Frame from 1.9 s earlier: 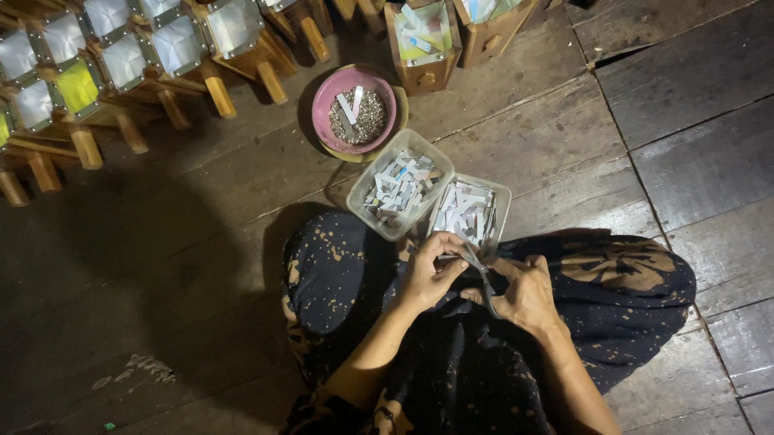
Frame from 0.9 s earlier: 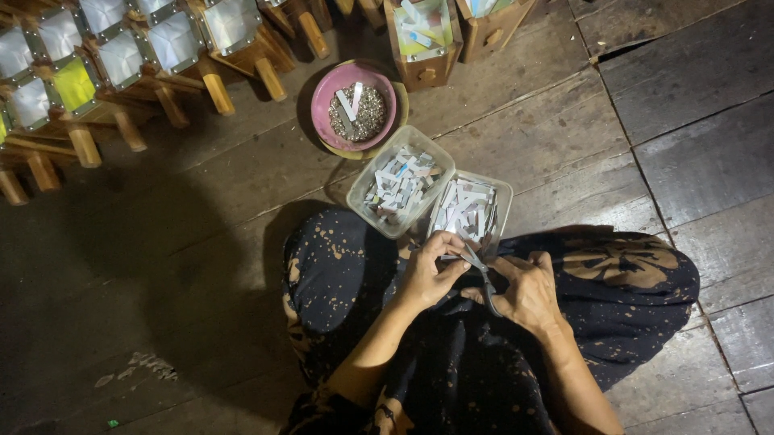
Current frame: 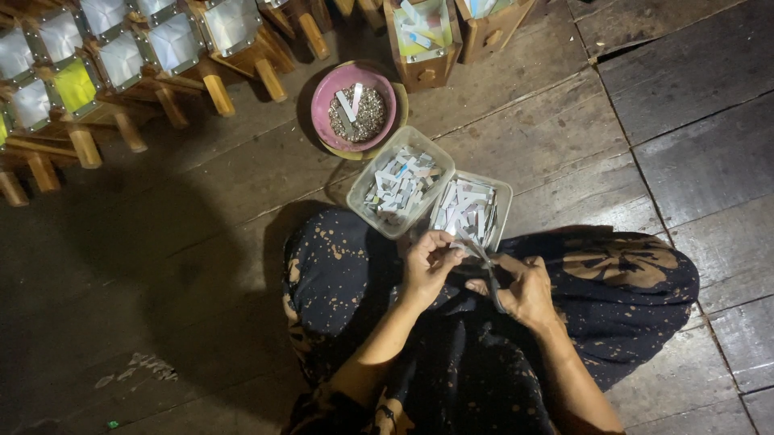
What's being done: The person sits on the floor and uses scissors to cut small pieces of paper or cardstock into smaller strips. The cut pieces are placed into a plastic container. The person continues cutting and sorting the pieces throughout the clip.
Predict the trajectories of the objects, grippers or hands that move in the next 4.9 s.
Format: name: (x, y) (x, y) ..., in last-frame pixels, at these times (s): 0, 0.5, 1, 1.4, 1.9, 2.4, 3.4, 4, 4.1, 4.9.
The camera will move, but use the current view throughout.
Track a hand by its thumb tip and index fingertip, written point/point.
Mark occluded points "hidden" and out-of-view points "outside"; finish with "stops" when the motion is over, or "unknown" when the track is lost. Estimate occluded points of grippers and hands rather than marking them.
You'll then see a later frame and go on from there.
small white paper strip: (457, 245) (466, 255) (467, 254) (468, 254) (467, 253) (467, 252) (460, 257) (455, 251) (431, 241) hidden
left hand: (464, 251)/(454, 242) (464, 251)/(459, 243) (473, 263)/(465, 246) (473, 262)/(463, 245) (475, 265)/(464, 249) (473, 261)/(462, 246) (469, 266)/(462, 246) (466, 259)/(458, 245) (441, 237)/(440, 231) (453, 248)/(458, 240)
right hand: (474, 290)/(481, 262) (474, 286)/(484, 268) (492, 288)/(485, 265) (498, 293)/(486, 265) (492, 295)/(489, 275) (486, 291)/(493, 265) (488, 290)/(485, 265) (498, 293)/(493, 267) (491, 287)/(500, 259) (480, 276)/(494, 257)

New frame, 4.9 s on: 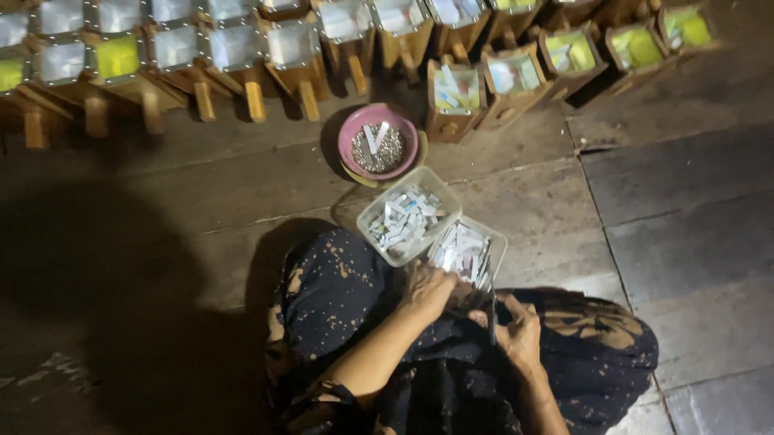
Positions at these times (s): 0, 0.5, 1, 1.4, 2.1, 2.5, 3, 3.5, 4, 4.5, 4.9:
dark metal scissors: (492, 309) (521, 302) (501, 316) (497, 309) (495, 302) (494, 302) (498, 305) (498, 306) (494, 306) (493, 306) (500, 309)
left hand: (448, 291)/(453, 285) (479, 288)/(480, 275) (485, 286)/(487, 269) (485, 292)/(488, 270) (485, 294)/(486, 269) (485, 294)/(486, 271) (486, 293)/(483, 272) (482, 293)/(484, 272) (482, 298)/(486, 276) (480, 298)/(485, 276) (486, 287)/(482, 269)
right hand: (473, 317)/(486, 304) (500, 305)/(506, 290) (477, 325)/(495, 304) (483, 322)/(500, 297) (482, 319)/(496, 296) (481, 320)/(496, 300) (485, 321)/(499, 299) (485, 324)/(498, 308) (483, 324)/(495, 305) (482, 328)/(497, 310) (473, 320)/(483, 303)

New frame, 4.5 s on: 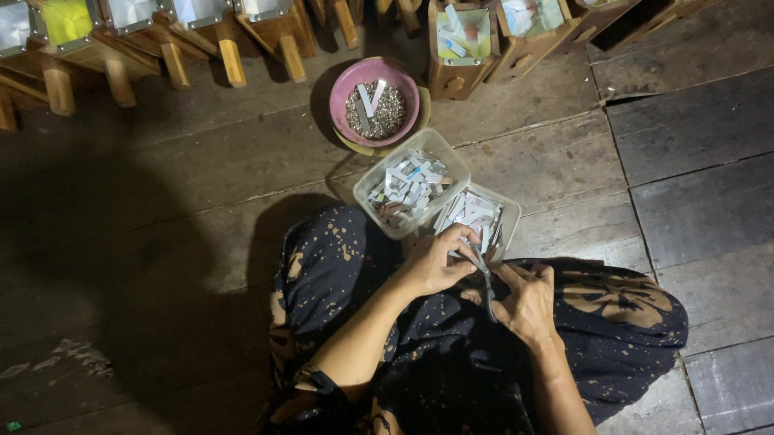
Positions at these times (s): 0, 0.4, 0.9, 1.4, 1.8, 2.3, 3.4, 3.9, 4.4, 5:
small white paper strip: (467, 248) (470, 248) (465, 254) (474, 249) (471, 248) (469, 248) (463, 252) (469, 250) (470, 249) (436, 236)
left hand: (471, 269)/(475, 245) (477, 256)/(472, 238) (468, 248)/(470, 235) (473, 263)/(475, 233) (472, 266)/(474, 236) (471, 266)/(473, 238) (474, 263)/(472, 240) (471, 270)/(475, 243) (471, 271)/(477, 245) (452, 235)/(455, 232)
right hand: (475, 298)/(490, 277) (465, 291)/(475, 273) (459, 286)/(473, 270) (474, 291)/(488, 269) (481, 294)/(483, 267) (477, 295)/(483, 270) (479, 293)/(492, 272) (481, 296)/(487, 273) (482, 293)/(487, 275) (490, 289)/(499, 269)

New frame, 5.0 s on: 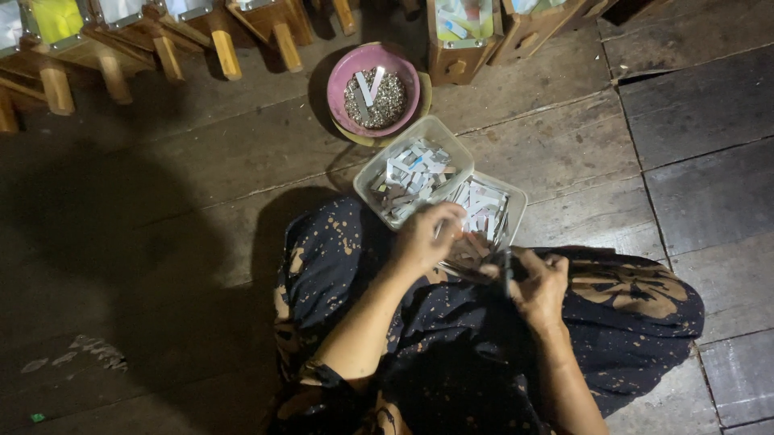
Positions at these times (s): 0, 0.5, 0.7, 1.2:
dark metal scissors: (505, 263) (529, 252) stops
left hand: (457, 226)/(460, 222) (485, 259)/(477, 260) (484, 260)/(480, 257) (484, 252)/(481, 247)
right hand: (496, 280)/(506, 259) (495, 258)/(513, 246) stops

